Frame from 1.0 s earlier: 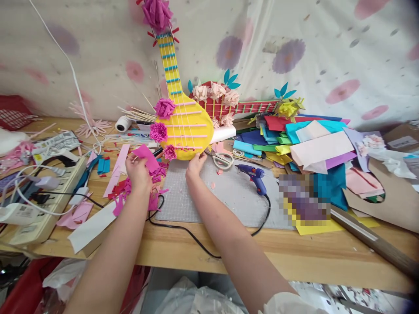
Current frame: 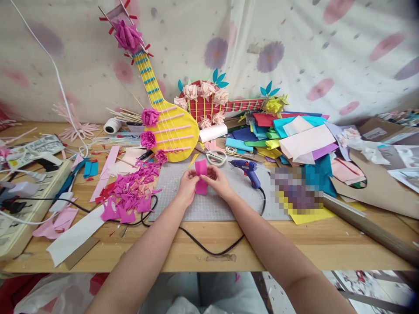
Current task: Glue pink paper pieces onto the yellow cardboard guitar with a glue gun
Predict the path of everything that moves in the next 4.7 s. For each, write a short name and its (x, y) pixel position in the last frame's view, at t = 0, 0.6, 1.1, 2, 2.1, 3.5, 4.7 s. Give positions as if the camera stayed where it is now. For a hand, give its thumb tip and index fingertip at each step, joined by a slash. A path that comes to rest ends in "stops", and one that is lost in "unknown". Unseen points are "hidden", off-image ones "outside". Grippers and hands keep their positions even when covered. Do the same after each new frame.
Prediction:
right hand: (200, 175)/(202, 169) (204, 177)/(203, 177) (206, 179)/(204, 179) (205, 178)/(205, 177) (204, 179)/(204, 179) (201, 178)/(204, 171) (200, 178)/(203, 170)

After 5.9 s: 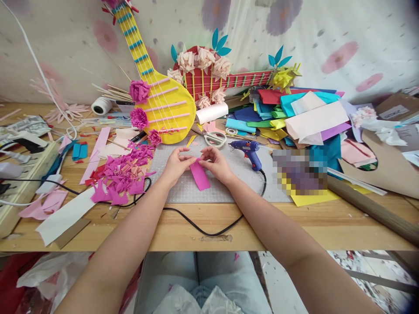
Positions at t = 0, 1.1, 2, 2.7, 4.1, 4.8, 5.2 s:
bright pink paper piece: (199, 174) (201, 175) (197, 172) (196, 153) (193, 157) (192, 154) (191, 152)
right hand: (198, 162)/(203, 153) (197, 162)/(202, 155) (202, 166)/(197, 160) (196, 161)/(203, 164) (197, 164)/(204, 159) (196, 162)/(201, 161) (196, 164)/(202, 156)

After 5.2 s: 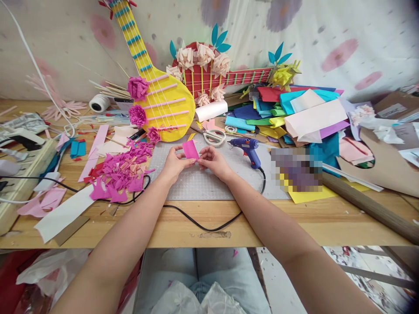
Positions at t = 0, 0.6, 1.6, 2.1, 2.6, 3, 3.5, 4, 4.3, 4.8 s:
bright pink paper piece: (190, 150) (192, 152) (196, 162) (196, 163) (195, 164) (197, 165) (198, 165) (199, 165) (195, 161) (194, 161)

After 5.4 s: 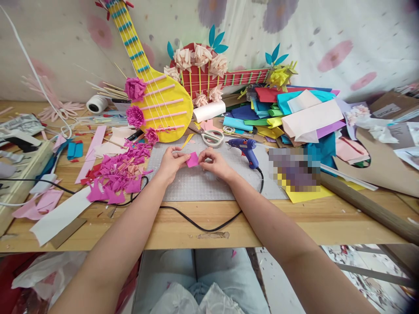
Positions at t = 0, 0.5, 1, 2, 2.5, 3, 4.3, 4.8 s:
bright pink paper piece: (192, 160) (195, 162) (194, 161) (183, 155) (182, 154) (177, 151) (181, 156) (181, 156)
white-handled scissors: (208, 136) (208, 136) (208, 136) (204, 134) (204, 135) (209, 151) (211, 160) (210, 159)
left hand: (191, 155)/(181, 149) (195, 158)/(184, 150) (195, 160)/(186, 151) (183, 154)/(178, 149) (183, 153)/(177, 148) (176, 149)/(170, 147) (181, 156)/(182, 152) (181, 156)/(183, 152)
right hand: (200, 165)/(200, 162) (197, 161)/(201, 155) (196, 160)/(202, 154) (205, 141)/(207, 135) (207, 141)/(210, 136) (206, 160)/(214, 156) (210, 169)/(217, 170) (209, 168)/(217, 170)

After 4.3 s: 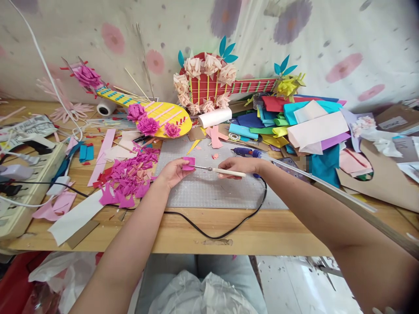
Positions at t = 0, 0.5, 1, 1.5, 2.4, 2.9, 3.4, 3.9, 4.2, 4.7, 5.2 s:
bright pink paper piece: (189, 163) (188, 163) (189, 164) (188, 164) (188, 164) (188, 164) (190, 165) (189, 165) (189, 164) (179, 157) (205, 170)
white-handled scissors: (219, 171) (219, 170) (217, 170) (216, 170) (216, 171) (216, 170) (215, 170) (213, 170) (212, 170) (222, 167) (230, 162)
left hand: (189, 163)/(190, 159) (188, 163)/(191, 159) (189, 163)/(190, 160) (189, 164)/(190, 160) (188, 164)/(190, 160) (188, 164)/(186, 159) (189, 164)/(186, 158) (189, 165)/(186, 159) (189, 165)/(186, 159) (180, 158)/(173, 152) (207, 174)/(202, 167)
right hand: (217, 178)/(223, 179) (216, 177)/(224, 179) (214, 179)/(221, 179) (213, 177)/(218, 178) (212, 179)/(223, 178) (213, 179)/(221, 179) (213, 179)/(222, 178) (210, 179)/(218, 178) (209, 179)/(217, 178) (217, 175)/(226, 175) (222, 162)/(226, 168)

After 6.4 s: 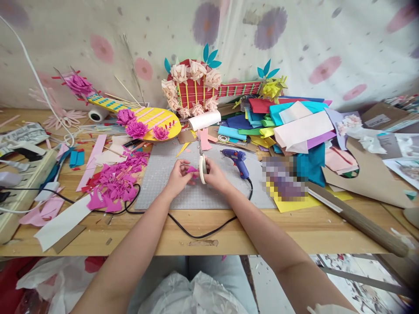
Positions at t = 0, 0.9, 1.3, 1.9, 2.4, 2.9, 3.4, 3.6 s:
bright pink paper piece: (192, 170) (185, 163) (185, 160) (193, 170) (193, 162) (185, 160) stops
white-handled scissors: (202, 162) (210, 165) (214, 174) (207, 158) (214, 161) (208, 175) (206, 172) (207, 172)
left hand: (197, 172)/(189, 164) (186, 163)/(176, 162) (185, 161)/(175, 160) (195, 171)/(185, 163) (193, 164)/(182, 163) (187, 162)/(178, 163) stops
right hand: (193, 175)/(199, 166) (202, 168)/(209, 172) (203, 180)/(211, 182) (194, 169)/(202, 165) (198, 161)/(204, 163) (200, 185)/(210, 187) (197, 178)/(208, 184) (198, 177)/(210, 182)

